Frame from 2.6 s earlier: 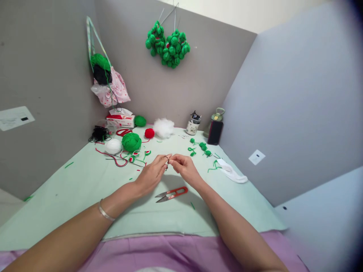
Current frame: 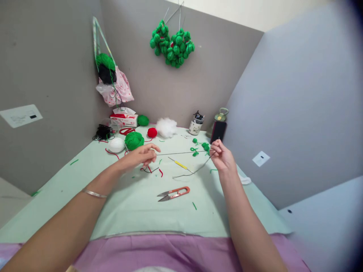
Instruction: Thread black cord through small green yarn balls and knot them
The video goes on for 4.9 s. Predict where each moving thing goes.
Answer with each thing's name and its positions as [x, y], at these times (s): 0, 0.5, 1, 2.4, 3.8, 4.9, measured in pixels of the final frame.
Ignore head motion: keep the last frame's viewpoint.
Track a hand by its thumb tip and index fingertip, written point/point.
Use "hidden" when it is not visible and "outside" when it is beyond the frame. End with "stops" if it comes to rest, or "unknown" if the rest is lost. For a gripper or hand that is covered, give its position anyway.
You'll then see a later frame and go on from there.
black cord with needle: [190, 153] [195, 145] [194, 167] [183, 179] [185, 178] [174, 173]
small green and red yarn ball: [150, 152] [150, 152] hidden [167, 158] [169, 161] [169, 163]
left hand: [158, 155]/[160, 153] [126, 128]/[128, 127] [151, 151]/[152, 151] [168, 157]/[167, 156] [170, 160]/[171, 157] [174, 168]/[172, 164]
right hand: [216, 138]/[219, 143] [249, 144]/[250, 147] [210, 139]/[211, 143] [174, 162]/[171, 163] [175, 162]/[171, 163] [173, 164]/[172, 167]

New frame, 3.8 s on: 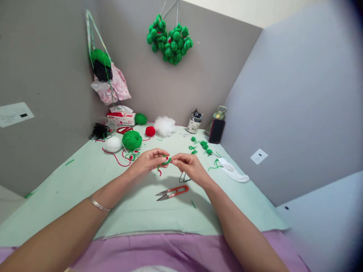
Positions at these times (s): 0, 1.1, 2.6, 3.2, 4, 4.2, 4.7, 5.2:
black cord with needle: [183, 178] [172, 173] [194, 156] [181, 177] [195, 161] [196, 161] [197, 161] [193, 163]
left hand: [168, 159]/[169, 156] [172, 167]/[171, 163] [169, 162]/[170, 162] [169, 160]/[168, 162] [169, 160]/[167, 161] [169, 161]/[167, 161] [169, 161]/[167, 161] [167, 158]/[166, 158]
right hand: [173, 161]/[170, 163] [172, 164]/[171, 167] [221, 137]/[224, 145] [170, 166]/[168, 167] [204, 141]/[204, 144] [208, 140]/[207, 143] [212, 140]/[211, 142] [200, 142]/[201, 146]

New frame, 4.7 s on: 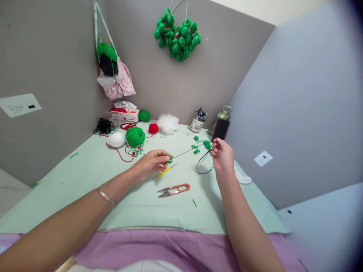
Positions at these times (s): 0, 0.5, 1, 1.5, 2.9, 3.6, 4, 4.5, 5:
black cord with needle: [200, 159] [196, 161] [174, 169] [178, 167] [178, 172] [171, 170] [171, 170] [174, 170] [169, 170]
yellow crochet hook: [164, 172] [164, 172] [176, 157] [183, 144] stops
right hand: [217, 139]/[216, 142] [204, 140]/[205, 145] [180, 159]/[179, 158] [184, 151]/[181, 151] [175, 160]/[174, 162] [174, 160]/[172, 163] [174, 162]/[172, 165] [172, 158]/[172, 162] [171, 163]/[171, 167]

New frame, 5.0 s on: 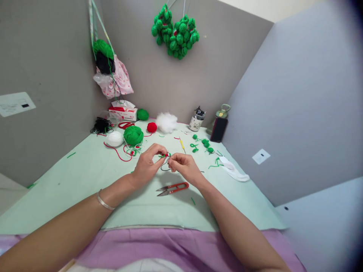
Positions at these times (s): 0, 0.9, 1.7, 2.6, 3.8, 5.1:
black cord with needle: [167, 169] [177, 167] [179, 167] [192, 157] [179, 173] [172, 172]
small green and red yarn ball: [167, 155] [172, 161] [169, 158] [169, 156] [170, 157] [168, 159]
left hand: [164, 157]/[167, 156] [173, 164]/[171, 160] [171, 157]/[168, 155] stops
right hand: [170, 162]/[169, 166] [185, 148]/[185, 150] [190, 144]/[185, 146] [201, 154]/[198, 157] [173, 158]/[171, 168] [174, 159]/[167, 153]

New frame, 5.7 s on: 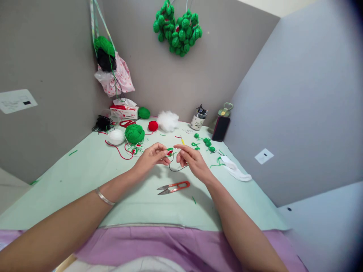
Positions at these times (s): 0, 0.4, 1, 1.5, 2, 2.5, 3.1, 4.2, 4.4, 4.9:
black cord with needle: [176, 169] [175, 169] [176, 170] [175, 170] [176, 170] [177, 170] [177, 170] [171, 168] [171, 168] [164, 157]
small green and red yarn ball: [170, 152] [169, 153] [171, 154] [171, 154] [172, 155] [173, 156] [173, 156] [169, 156] [169, 156] [159, 147]
left hand: [169, 151]/[167, 152] [170, 150]/[166, 151] [172, 154]/[169, 154] [171, 152]/[171, 154] [172, 154]/[173, 154] [173, 155]/[172, 155] [173, 156]/[172, 156] [174, 158]/[171, 158] [173, 158]/[170, 158] [162, 149]/[158, 148]
right hand: [180, 151]/[175, 150] [178, 155]/[176, 157] [178, 156]/[174, 159] [179, 156]/[175, 158] [178, 154]/[181, 157] [177, 154]/[180, 158] [180, 154]/[179, 157] [175, 161]/[170, 161] [175, 160]/[171, 163] [195, 148]/[194, 152]

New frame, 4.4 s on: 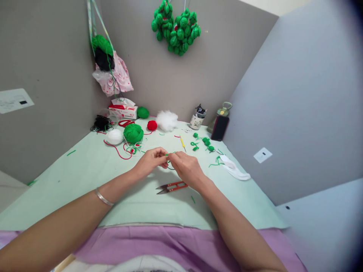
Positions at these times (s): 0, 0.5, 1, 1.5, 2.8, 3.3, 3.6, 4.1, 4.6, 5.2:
black cord with needle: [170, 168] [162, 156] [187, 159] [170, 161] [169, 175] stops
small green and red yarn ball: [168, 156] [158, 146] [160, 142] [168, 152] [171, 156] [172, 155] [171, 153] stops
left hand: [172, 157]/[169, 158] [161, 148]/[157, 147] [161, 143]/[158, 143] [170, 152]/[166, 153] [173, 160]/[172, 159] [172, 156]/[172, 154] [171, 153]/[170, 152] stops
right hand: [173, 159]/[170, 163] [193, 147]/[193, 151] [224, 134]/[222, 130] [173, 156]/[172, 159] [177, 158]/[175, 159] [177, 154]/[176, 156] stops

